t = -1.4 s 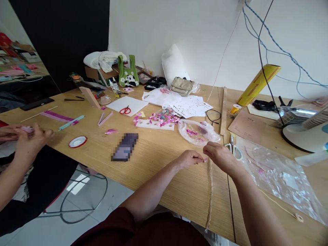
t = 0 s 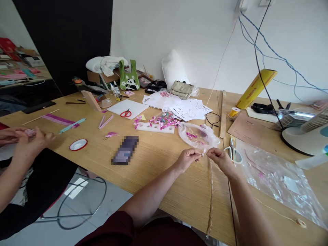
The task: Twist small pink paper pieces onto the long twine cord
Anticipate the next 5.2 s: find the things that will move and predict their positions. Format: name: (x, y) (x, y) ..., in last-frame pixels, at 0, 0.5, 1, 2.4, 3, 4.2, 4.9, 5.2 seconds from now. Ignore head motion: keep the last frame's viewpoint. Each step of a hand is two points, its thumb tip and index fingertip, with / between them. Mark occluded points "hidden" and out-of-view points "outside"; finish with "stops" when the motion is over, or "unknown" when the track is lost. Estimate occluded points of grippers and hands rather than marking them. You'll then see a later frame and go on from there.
small pink paper flower sprig: (203, 154) (198, 150) (202, 149) (198, 147) (195, 147) (195, 149) stops
thin cream thread with small spool: (269, 208) (260, 204) (267, 207) (261, 205) stops
left hand: (202, 156)/(203, 158) (198, 153)/(200, 155) (200, 153)/(201, 155) (198, 152)/(197, 151) (195, 149)/(193, 150) (194, 148)/(193, 149) (199, 153)/(197, 155) (197, 151)/(196, 153)
right hand: (208, 153)/(208, 156) (201, 159)/(200, 163) (207, 152)/(207, 156) (206, 151)/(206, 154) (200, 154)/(200, 152) (195, 156)/(196, 160) (207, 154)/(207, 158) (209, 153)/(207, 153)

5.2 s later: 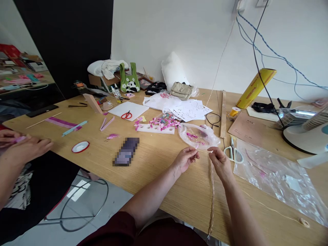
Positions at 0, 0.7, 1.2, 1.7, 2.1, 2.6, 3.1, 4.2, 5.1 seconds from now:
small pink paper flower sprig: (197, 148) (196, 150) (195, 147) (195, 147) (196, 149) (198, 148) (201, 152) (201, 153) (205, 156)
thin cream thread with small spool: (262, 205) (259, 198) (259, 199) (260, 200) (259, 200) (262, 202) (265, 203) (219, 174) (265, 203)
left hand: (197, 151)/(196, 153) (195, 149)/(195, 151) (196, 150)/(195, 151) (196, 150)/(195, 152) (196, 150)/(196, 152) (198, 152)/(197, 152) (202, 157)/(200, 158) (203, 157)/(201, 159) (204, 160)/(204, 162)
right hand: (209, 153)/(207, 153) (197, 155)/(196, 155) (196, 157)/(196, 161) (196, 159)/(197, 164) (195, 159)/(196, 162) (207, 158)/(207, 156) (210, 157)/(210, 156) (203, 157)/(203, 157) (204, 156)/(204, 159)

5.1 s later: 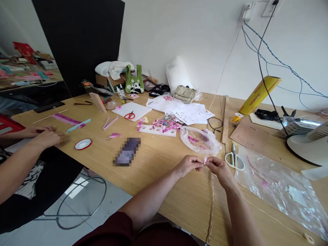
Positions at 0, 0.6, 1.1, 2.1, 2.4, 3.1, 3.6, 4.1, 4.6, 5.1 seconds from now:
small pink paper flower sprig: (206, 161) (204, 162) (206, 166) (206, 165) (206, 165) (200, 155) (200, 154) (201, 158) stops
thin cream thread with small spool: (266, 214) (223, 187) (214, 183) (212, 182) (214, 183) (264, 212) stops
small pink paper petal: hidden hidden hidden (195, 136) (199, 140) (214, 152) (207, 160) (205, 161) stops
left hand: (204, 165)/(204, 167) (201, 167)/(201, 167) (203, 170)/(204, 171) (204, 169)/(205, 171) (204, 169)/(204, 170) (200, 160)/(200, 160) (200, 157)/(200, 158) (200, 159)/(200, 159) stops
right hand: (205, 161)/(205, 164) (205, 147)/(202, 147) (194, 140)/(194, 143) (195, 136)/(194, 138) unknown

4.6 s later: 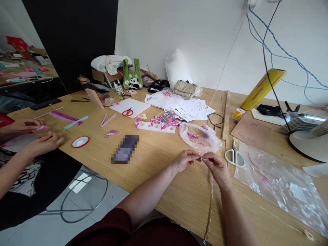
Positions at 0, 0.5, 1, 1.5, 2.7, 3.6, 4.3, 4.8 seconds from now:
small pink paper flower sprig: (201, 156) (201, 156) (201, 156) (201, 156) (201, 154) (205, 164) (196, 150) (208, 168)
thin cream thread with small spool: (264, 210) (265, 210) (265, 210) (265, 211) (265, 209) (279, 222) (264, 214) (294, 234)
left hand: (199, 157)/(200, 158) (199, 158)/(200, 159) (200, 159)/(202, 160) (200, 159)/(202, 161) (200, 157)/(200, 159) (202, 166)/(204, 168) (194, 153)/(196, 157) (204, 167)/(204, 170)
right hand: (204, 159)/(203, 159) (204, 159)/(204, 159) (204, 159)/(204, 160) (204, 159)/(204, 160) (203, 158)/(203, 159) (206, 157)/(205, 162) (199, 164)/(198, 167) (208, 154)/(208, 159)

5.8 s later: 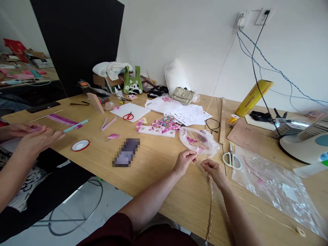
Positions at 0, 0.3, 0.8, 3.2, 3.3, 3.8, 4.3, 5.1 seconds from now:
thin cream thread with small spool: (262, 211) (264, 212) (264, 212) (213, 181) (213, 180) (219, 181) (262, 211) (265, 214)
small magenta paper petal: hidden hidden hidden hidden (197, 139) (209, 145) (209, 158) (205, 158)
right hand: (203, 164)/(202, 166) (211, 158)/(209, 150) (204, 159)/(201, 158) (195, 139)/(196, 140) (197, 139)/(198, 139) (211, 147)/(210, 146) (212, 159)/(211, 159) (206, 162)/(207, 156)

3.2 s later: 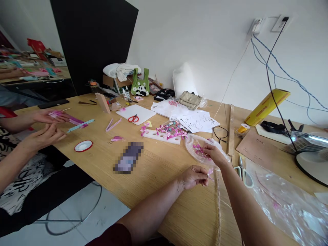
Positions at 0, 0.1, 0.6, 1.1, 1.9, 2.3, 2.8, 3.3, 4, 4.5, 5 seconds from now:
small pink paper flower sprig: (210, 172) (210, 172) (208, 168) (208, 169) (208, 170) (207, 169) (205, 165) (206, 166) (206, 166) stops
thin cream thread with small spool: (223, 204) (224, 203) (230, 205) outside outside outside outside outside outside outside outside
small magenta paper petal: hidden (205, 150) (218, 159) (218, 174) (214, 174) (212, 173) (235, 168) (207, 174) (204, 174) (208, 171) (208, 173)
left hand: (208, 177)/(207, 178) (208, 176)/(207, 178) (205, 173)/(206, 174) (206, 175)/(206, 174) (207, 174)/(206, 173) (207, 173)/(206, 173) (204, 170)/(204, 169) (205, 170)/(205, 170) stops
right hand: (202, 150)/(203, 151) (204, 149)/(205, 150) (221, 161)/(220, 160) (221, 176)/(220, 176) (215, 179)/(216, 172) (212, 175)/(211, 171) (233, 171)/(232, 169) (208, 175)/(207, 174) (206, 176)/(204, 175) (213, 173)/(209, 170) (213, 173)/(210, 170)

